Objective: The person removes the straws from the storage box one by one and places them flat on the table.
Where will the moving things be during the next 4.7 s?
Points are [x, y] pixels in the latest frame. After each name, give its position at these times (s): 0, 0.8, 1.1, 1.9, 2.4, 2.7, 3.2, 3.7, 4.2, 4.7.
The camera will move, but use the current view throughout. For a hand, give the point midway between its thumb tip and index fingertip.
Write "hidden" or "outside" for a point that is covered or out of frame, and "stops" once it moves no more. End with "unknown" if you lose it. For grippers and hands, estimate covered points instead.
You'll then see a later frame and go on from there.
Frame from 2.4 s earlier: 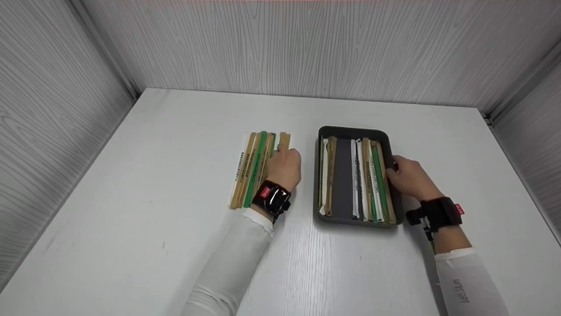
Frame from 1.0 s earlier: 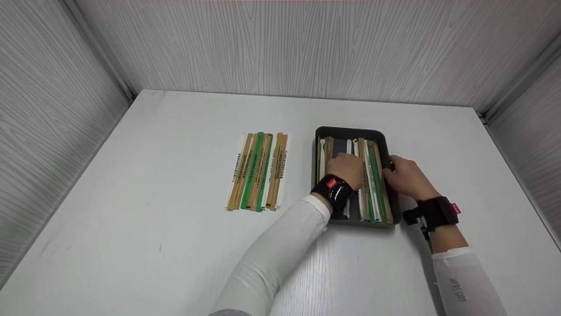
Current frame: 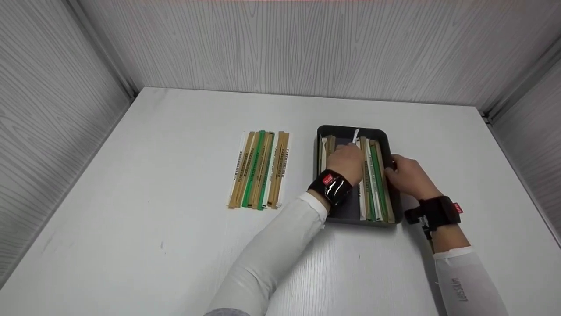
white paper-wrapped straw: [348, 164] [309, 128] [297, 147] [295, 168] [291, 169] stops
white paper-wrapped straw: [361, 182] [361, 182] [361, 182] [361, 182] [361, 182] [361, 182] [361, 182] [359, 179] [353, 177] [346, 164]
left hand: [349, 158] [307, 129] [294, 143] [295, 160] [294, 160] [304, 149] [352, 153] [356, 175] [352, 173] [347, 161]

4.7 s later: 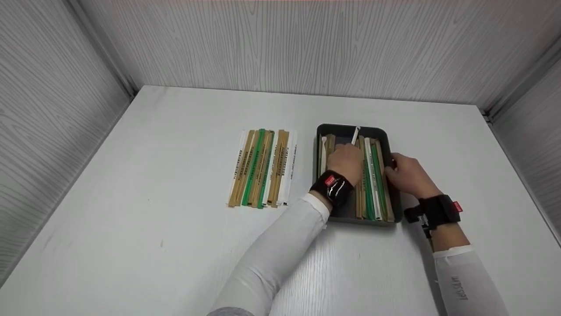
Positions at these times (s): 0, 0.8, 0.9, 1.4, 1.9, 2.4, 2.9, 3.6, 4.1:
white paper-wrapped straw: [346, 163] [308, 129] [304, 136] [299, 167] stops
brown paper-wrapped straw: [359, 182] [359, 182] [359, 182] [359, 182] [359, 182] [359, 182] [359, 178] [353, 176] [348, 163]
left hand: [348, 160] [302, 135] [298, 140] [297, 157] [298, 155] [337, 143] [358, 175] [353, 175] [348, 162]

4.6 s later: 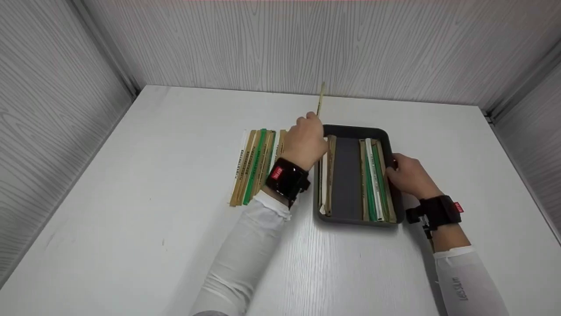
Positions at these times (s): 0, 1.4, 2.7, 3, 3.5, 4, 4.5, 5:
brown paper-wrapped straw: [316, 124] [296, 167] stops
brown paper-wrapped straw: [365, 179] [365, 179] [355, 177] [352, 176] [358, 145] [311, 127] [304, 159] [305, 167]
left hand: [314, 129] [304, 149] [355, 173] [353, 172] [351, 140] [305, 129] [300, 153] [303, 162]

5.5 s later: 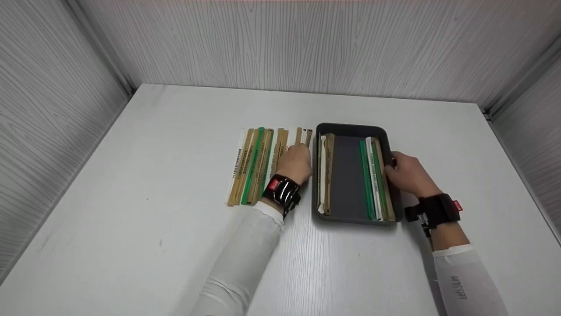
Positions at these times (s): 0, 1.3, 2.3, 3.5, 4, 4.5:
green wrapped straw: [367, 180] [365, 179] [353, 158] [230, 155] [229, 162] [227, 162]
left hand: [301, 160] [363, 165] [350, 150] [226, 153] [221, 157] [219, 158]

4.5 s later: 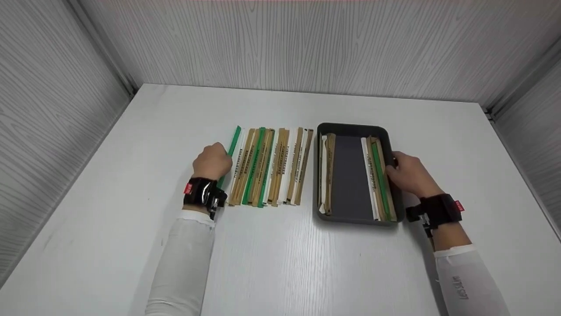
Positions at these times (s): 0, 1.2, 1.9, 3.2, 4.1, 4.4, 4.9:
white paper-wrapped straw: [370, 178] [370, 178] [370, 179] [353, 147] [239, 145] [232, 159] [232, 165]
left hand: [220, 158] [332, 136] [368, 165] [349, 139] [237, 142] [231, 153] [231, 158]

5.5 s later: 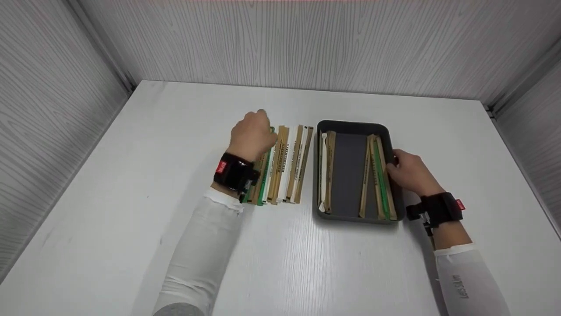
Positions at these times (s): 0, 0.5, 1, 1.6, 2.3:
brown paper-wrapped straw: [366, 176] [366, 176] [365, 176] [353, 172] [316, 123]
left hand: [263, 131] [351, 147] [367, 167] [352, 166] [309, 129]

